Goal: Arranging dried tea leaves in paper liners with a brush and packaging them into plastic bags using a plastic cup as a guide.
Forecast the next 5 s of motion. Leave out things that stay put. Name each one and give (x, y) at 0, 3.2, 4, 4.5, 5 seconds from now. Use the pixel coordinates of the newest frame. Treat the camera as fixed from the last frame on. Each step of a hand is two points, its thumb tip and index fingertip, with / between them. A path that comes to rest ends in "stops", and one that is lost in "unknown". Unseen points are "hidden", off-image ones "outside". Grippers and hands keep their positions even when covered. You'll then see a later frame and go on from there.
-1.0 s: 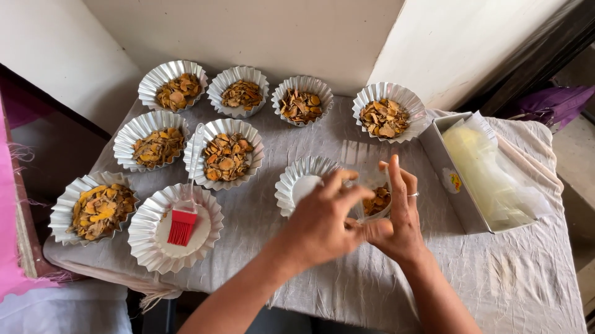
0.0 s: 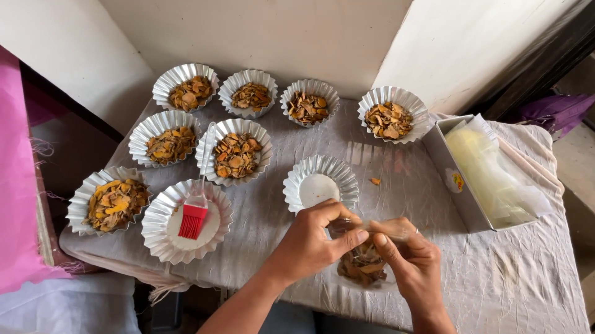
fluted metal tin: (320, 186) (320, 186) (320, 186) (320, 186) (359, 171)

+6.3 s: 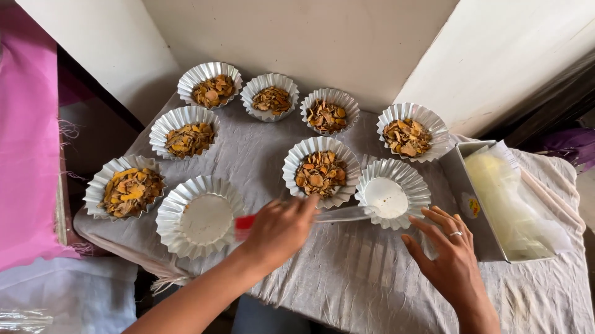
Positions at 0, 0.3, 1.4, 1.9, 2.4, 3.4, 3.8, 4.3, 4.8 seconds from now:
red silicone brush with clear handle: (307, 219) (328, 296) (438, 215) (443, 221) (436, 232) (293, 148) (266, 147) (273, 142) (276, 134)
dried orange slice: hidden hidden hidden hidden hidden hidden (340, 165) (383, 199) (383, 199)
left hand: (311, 213)/(315, 208) (331, 284)/(331, 283) unknown
right hand: (405, 242)/(411, 221) (362, 319)/(346, 273) (501, 232)/(465, 218) (499, 237)/(468, 223) (463, 265)/(453, 257) (319, 186)/(320, 174) (344, 168)/(345, 164) (393, 190)/(395, 179) (319, 177)/(322, 173)

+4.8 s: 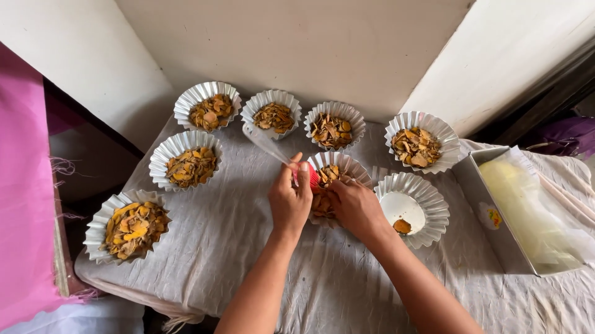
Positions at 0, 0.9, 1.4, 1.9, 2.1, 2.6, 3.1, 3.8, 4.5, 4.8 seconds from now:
red silicone brush with clear handle: (284, 158) (270, 169) (271, 166) (270, 166) (270, 167) (274, 173) (273, 169) (275, 174) (274, 166) (276, 167)
left hand: (305, 167)/(301, 156) (305, 165)/(297, 155) (308, 164)/(301, 155) (308, 168)/(302, 159) (307, 168)/(301, 158) (316, 173)/(312, 164) (310, 171)/(304, 163) (320, 176)/(315, 166) (310, 168)/(304, 160) (314, 170)/(308, 162)
right hand: (328, 194)/(330, 190) (353, 182)/(350, 179) (331, 182)/(331, 180) (395, 209)/(395, 207) (368, 195)/(365, 189) (337, 182)/(336, 180) (396, 197)/(398, 191) (339, 193)/(339, 184) (332, 200)/(331, 194) (333, 192)/(333, 187)

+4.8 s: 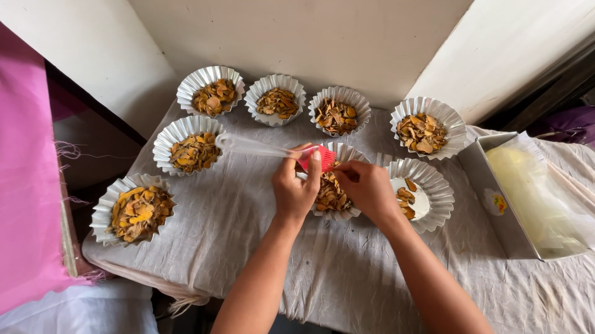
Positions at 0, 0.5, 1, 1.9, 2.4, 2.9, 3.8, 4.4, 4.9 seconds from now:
red silicone brush with clear handle: (279, 152) (282, 154) (285, 154) (275, 154) (291, 144) (308, 151) (295, 151) (303, 151) (313, 161)
fluted metal tin: (417, 195) (417, 195) (417, 195) (417, 195) (417, 195) (444, 193) (439, 197) stops
fluted metal tin of dried slices: (334, 185) (334, 185) (334, 185) (334, 185) (334, 185) (357, 198) stops
left hand: (318, 155)/(312, 147) (320, 156)/(313, 147) (318, 155)/(313, 148) (316, 158)/(313, 151) (320, 156)/(314, 154) (334, 165)/(335, 163) (331, 166)/(331, 164) (334, 167)/(330, 165) (344, 171)/(341, 165)
right hand: (336, 178)/(336, 173) (399, 189)/(407, 180) (328, 189)/(329, 182) (359, 163)/(353, 157) (365, 213)/(369, 182) (396, 214)/(394, 202) (371, 192)/(372, 189) (349, 212)/(350, 202) (369, 184)/(369, 181)

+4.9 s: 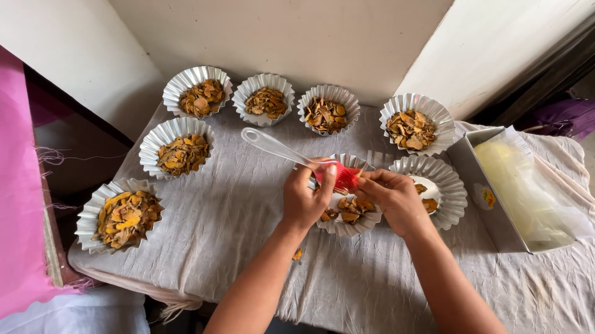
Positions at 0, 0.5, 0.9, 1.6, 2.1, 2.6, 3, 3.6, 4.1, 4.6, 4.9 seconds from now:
red silicone brush with clear handle: (302, 160) (283, 155) (278, 154) (313, 174) (291, 162) (291, 161) (290, 165) (280, 158) (275, 158) (289, 161) (284, 158)
dried orange slice: (297, 253) (297, 253) (322, 231) (368, 188) hidden hidden hidden hidden hidden hidden hidden
left hand: (333, 169)/(330, 163) (318, 163)/(315, 156) (314, 162)/(312, 156) (344, 180)/(341, 171) (330, 169)/(325, 162) (329, 169)/(323, 161) (332, 173)/(329, 165) (322, 168)/(321, 160) (314, 161)/(311, 155) (329, 169)/(325, 163) (322, 164)/(318, 158)
right hand: (359, 181)/(359, 178) (359, 220)/(358, 212) (298, 258)/(305, 265) (365, 182)/(358, 186) (359, 217)/(355, 205) (341, 210)/(343, 203) (356, 180)/(354, 174) (418, 194)/(416, 182) (331, 195)/(334, 189) (372, 182)/(371, 176) (380, 202)/(381, 186)

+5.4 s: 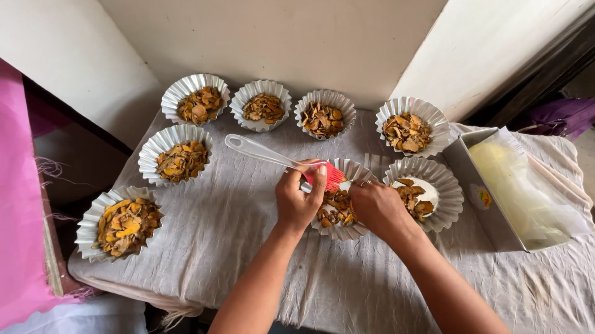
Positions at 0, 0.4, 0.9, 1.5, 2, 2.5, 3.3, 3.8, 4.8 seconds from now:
red silicone brush with clear handle: (288, 161) (309, 174) (282, 168) (299, 164) (289, 158) (286, 158) (281, 158) (277, 158) (271, 158)
left hand: (324, 168)/(320, 161) (339, 178)/(335, 170) (321, 168)/(316, 159) (328, 172)/(322, 168) (321, 168)/(315, 163) (319, 167)/(314, 163) (316, 167)/(312, 162) (312, 163)/(308, 159) (308, 162)/(303, 157)
right hand: (356, 199)/(358, 202) (380, 176)/(378, 170) (333, 201)/(335, 191) (355, 183)/(356, 177) (388, 199)/(391, 178) (332, 206)/(337, 203) (401, 197)/(404, 185) (327, 199)/(326, 194) (331, 210)/(327, 187)

